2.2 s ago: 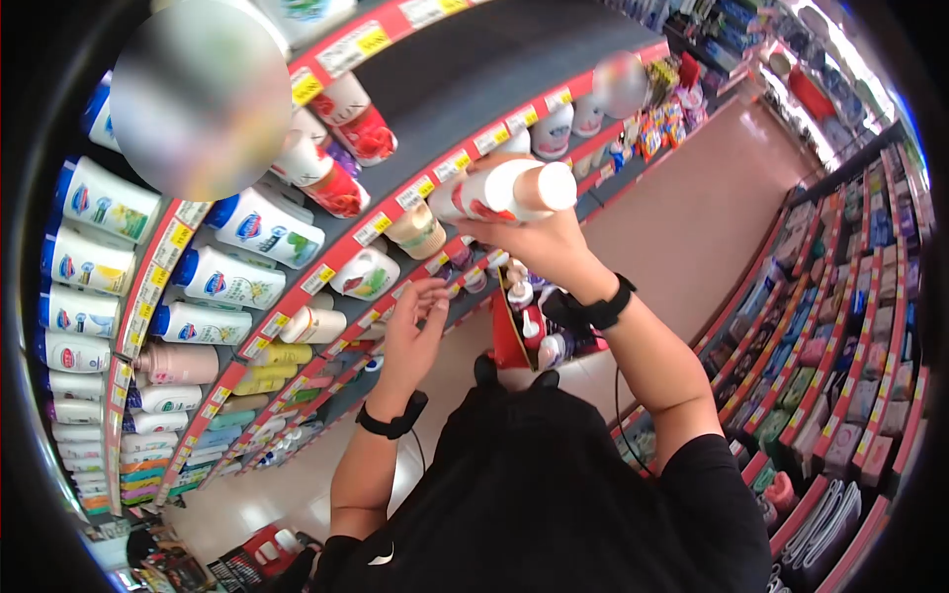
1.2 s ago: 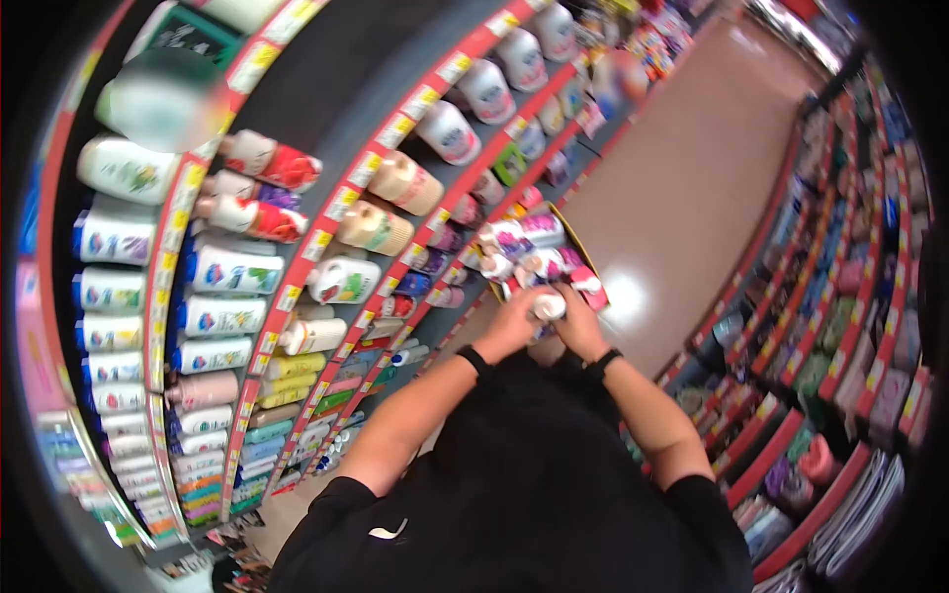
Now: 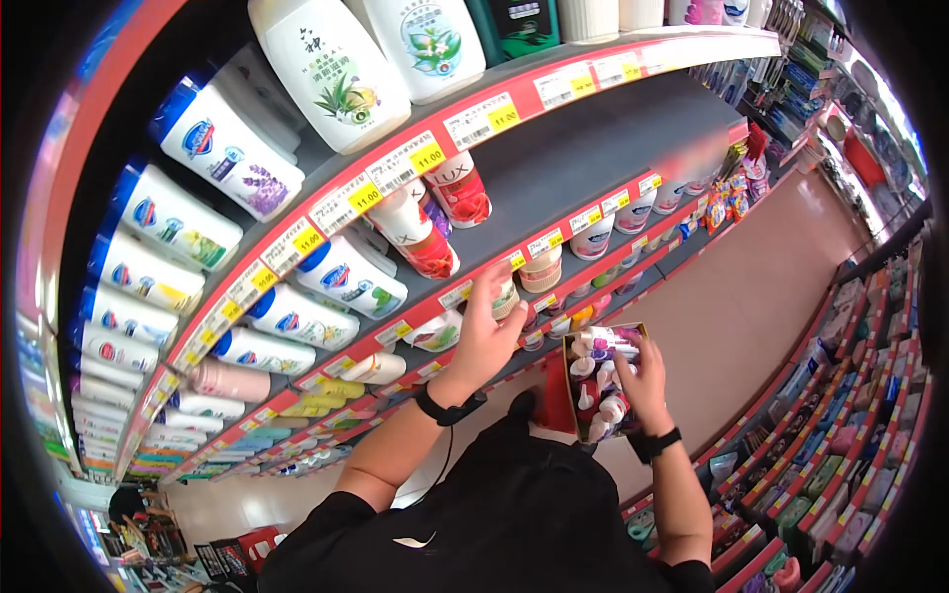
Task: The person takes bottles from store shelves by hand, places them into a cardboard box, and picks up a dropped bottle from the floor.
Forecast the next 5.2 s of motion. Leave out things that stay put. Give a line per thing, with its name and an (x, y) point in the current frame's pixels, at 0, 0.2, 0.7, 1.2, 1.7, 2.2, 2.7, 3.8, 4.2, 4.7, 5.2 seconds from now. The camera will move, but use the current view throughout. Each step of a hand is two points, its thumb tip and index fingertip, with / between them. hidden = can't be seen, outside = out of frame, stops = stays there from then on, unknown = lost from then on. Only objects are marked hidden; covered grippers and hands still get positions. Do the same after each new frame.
red and white LUX bottle: (458, 188) (458, 188) (464, 208) (609, 312) (631, 435) (635, 421) (617, 412) hidden hidden hidden hidden
red and white LUX bottle: (414, 234) (414, 234) (414, 234) (414, 234) (414, 234) (414, 234) (414, 234) (415, 231) (478, 273) (590, 379) (624, 384)
left hand: (526, 307)/(510, 266) (498, 282)/(469, 233) (490, 292)/(470, 241) (570, 336)/(569, 300) (628, 454)/(642, 425) (637, 432)/(634, 415) (614, 420)/(612, 415) (437, 269)/(392, 229) (466, 299)/(428, 256) (593, 397)/(599, 360) (618, 399)/(640, 369)
right hand: (617, 356)/(627, 340) (549, 263)/(560, 237) (456, 193)/(476, 166) (596, 328)/(613, 296) (631, 452)/(647, 429) (639, 430)/(646, 408) (614, 430)/(633, 403) (429, 256)/(434, 213) (480, 300)/(484, 254) (598, 407)/(613, 372) (628, 404)/(645, 371)

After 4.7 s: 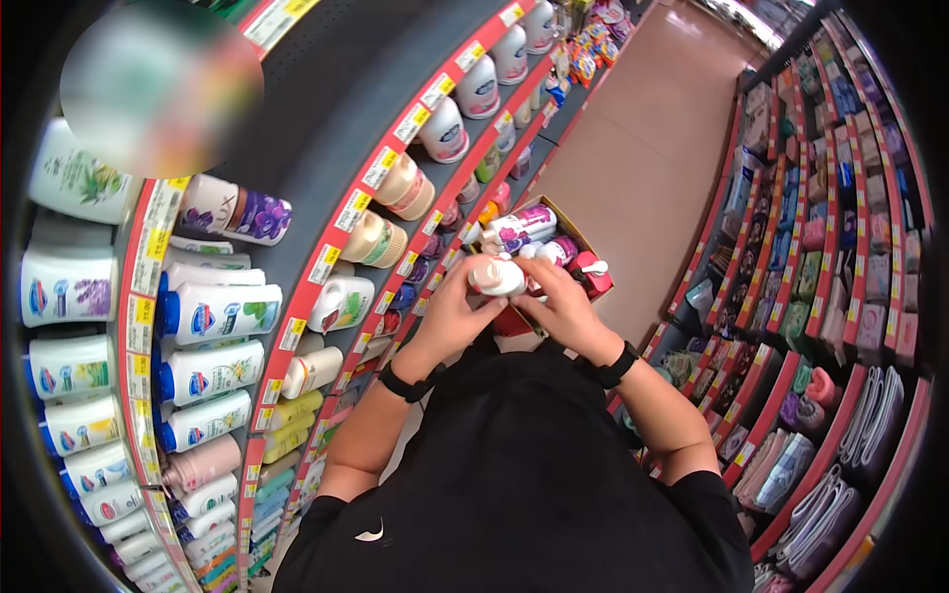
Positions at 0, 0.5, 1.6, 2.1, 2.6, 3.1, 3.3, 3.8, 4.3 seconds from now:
red and white LUX bottle: (498, 277) (542, 264) (511, 243) (520, 241) (529, 239) (537, 237) stops
purple and white LUX bottle: (237, 211) (237, 211) (237, 211) (248, 220) (275, 189) (509, 273) (546, 276) (548, 292) (539, 292)
left hand: (503, 296)/(490, 255) (541, 283)/(547, 242) (483, 258)/(482, 239) (270, 231)/(214, 233) (284, 220)/(256, 206) (515, 290)/(509, 259) (554, 287)/(549, 267) (563, 299)/(553, 277) (560, 298)/(552, 282)
right hand: (515, 303)/(513, 260) (555, 283)/(555, 242) (527, 241)/(522, 225) (269, 195)/(257, 164) (270, 199)/(282, 168) (527, 302)/(533, 254) (558, 307)/(567, 265) (564, 320)/(567, 274) (554, 319)/(561, 262)

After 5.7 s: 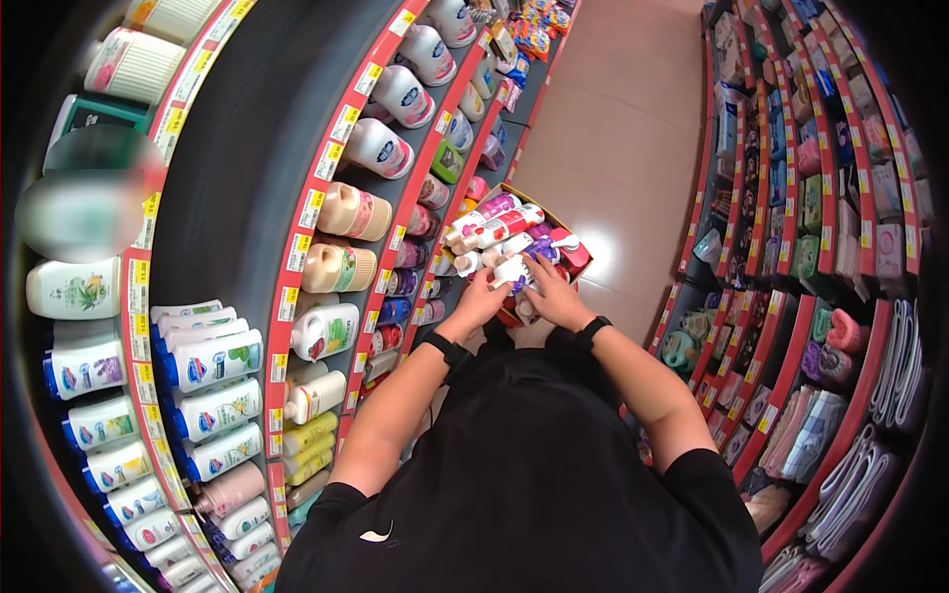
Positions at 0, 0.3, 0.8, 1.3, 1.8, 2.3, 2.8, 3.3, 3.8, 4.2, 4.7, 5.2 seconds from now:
left hand: (508, 284)/(493, 269) (485, 315)/(483, 310) (452, 370)/(456, 365) (434, 439)/(440, 440) (413, 459)/(419, 459) (415, 463)/(422, 461) (416, 465)/(423, 462) (418, 466)/(424, 464) (414, 459)/(420, 457) (414, 458)/(421, 457) (418, 449)/(425, 447) (413, 444)/(420, 442)
right hand: (528, 292)/(526, 255) (535, 297)/(535, 264) (539, 298)/(531, 280) (522, 314)/(522, 291) (524, 301)/(526, 282) (524, 299)/(527, 289) (517, 313)/(521, 299) (509, 314)/(527, 301) (510, 314)/(522, 305) (502, 327)/(515, 316) (510, 343)/(511, 332) (506, 350)/(508, 329)

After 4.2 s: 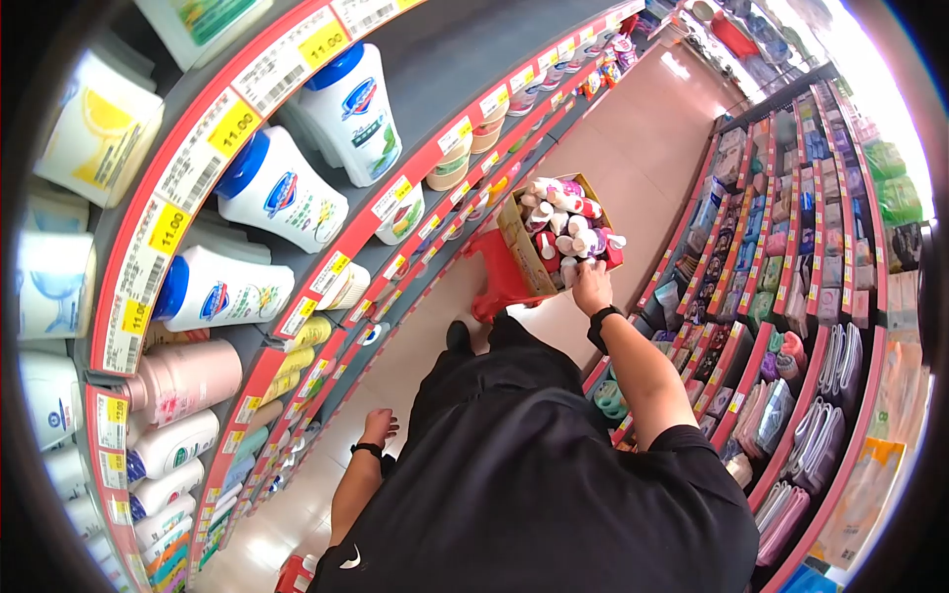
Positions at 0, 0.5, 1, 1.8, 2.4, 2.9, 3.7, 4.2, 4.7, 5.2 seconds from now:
white Safeguard bottle with blue cap: (353, 113) (353, 113) (353, 113) (353, 113) (362, 126) (458, 193) (647, 239) (608, 252) (626, 233) (596, 226)
left hand: (390, 409)/(394, 410) (399, 398)/(403, 399) (402, 389)/(404, 389) (413, 238)/(384, 213) (396, 185)/(328, 149) (474, 206)/(396, 174) (641, 250)/(650, 216) (605, 271)/(616, 233) (628, 245)/(628, 222) (596, 236)/(581, 217)
right hand: (572, 272)/(579, 269) (569, 290)/(571, 282) (577, 291)/(579, 274) (546, 208)/(534, 202) (387, 145)/(379, 91) (489, 174)/(486, 137) (640, 251)/(649, 224) (611, 268)/(611, 238) (633, 239)/(631, 221) (598, 237)/(606, 212)

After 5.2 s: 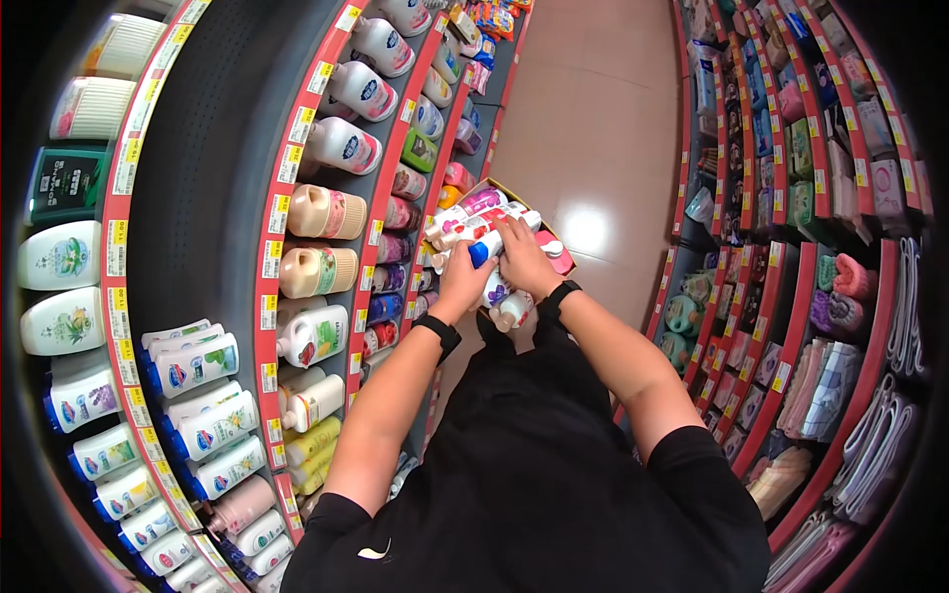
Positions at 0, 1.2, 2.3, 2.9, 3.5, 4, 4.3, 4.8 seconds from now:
white Safeguard bottle with blue cap: (193, 365) (193, 365) (222, 378) (425, 350) (522, 316) (517, 313) (477, 234) (480, 209)
left hand: (494, 260)/(473, 244) (322, 356)/(313, 346) (246, 386)/(198, 389) (430, 371)/(404, 326) (523, 335)/(523, 301) (507, 329)/(515, 296) (486, 270)/(471, 225) (468, 240)/(459, 209)
right hand: (502, 255)/(498, 220) (402, 278)/(387, 259) (228, 391)/(195, 366) (454, 355)/(425, 325) (548, 324)/(535, 297) (543, 315)/(528, 286) (505, 245)/(485, 213) (477, 236)/(479, 213)

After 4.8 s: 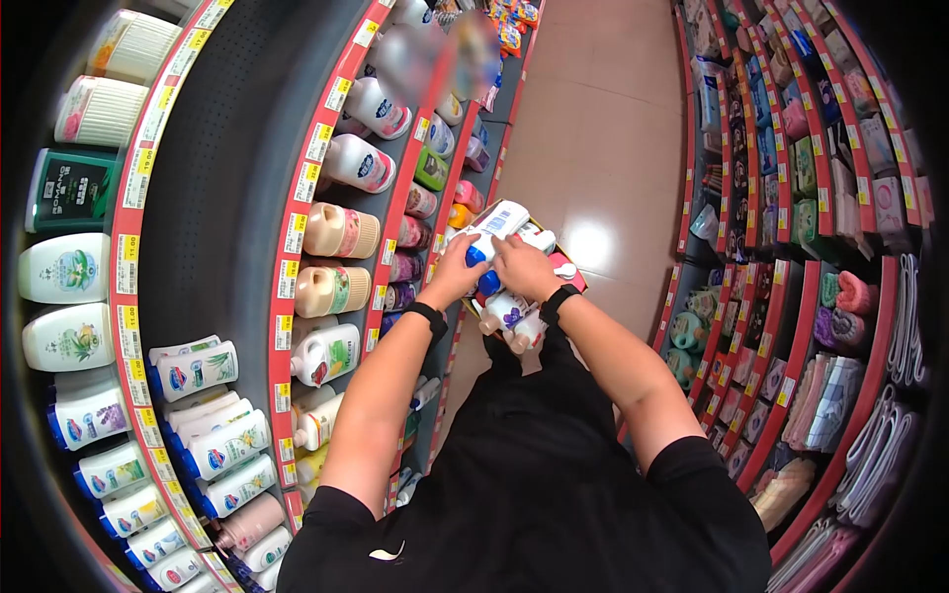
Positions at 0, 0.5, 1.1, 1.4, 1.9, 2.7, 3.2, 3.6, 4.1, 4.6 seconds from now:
white Safeguard bottle with blue cap: (194, 371) (194, 371) (194, 371) (194, 371) (230, 380) (327, 399) (429, 390) (420, 379) (515, 329) (542, 313)
left hand: (485, 262)/(475, 231) (475, 263)/(454, 236) (315, 353)/(292, 338) (225, 392)/(190, 399) (206, 387)/(204, 379) (362, 408)/(312, 379) (439, 399)/(430, 369) (441, 389)/(420, 357) (527, 342)/(510, 321) (541, 329)/(528, 298)
right hand: (494, 258)/(496, 235) (482, 257)/(487, 233) (412, 255)/(405, 238) (236, 340)/(224, 333) (216, 372)/(213, 363) (353, 391)/(325, 364) (455, 390)/(431, 365) (464, 382)/(442, 344) (531, 342)/(537, 295) (557, 324)/(563, 285)

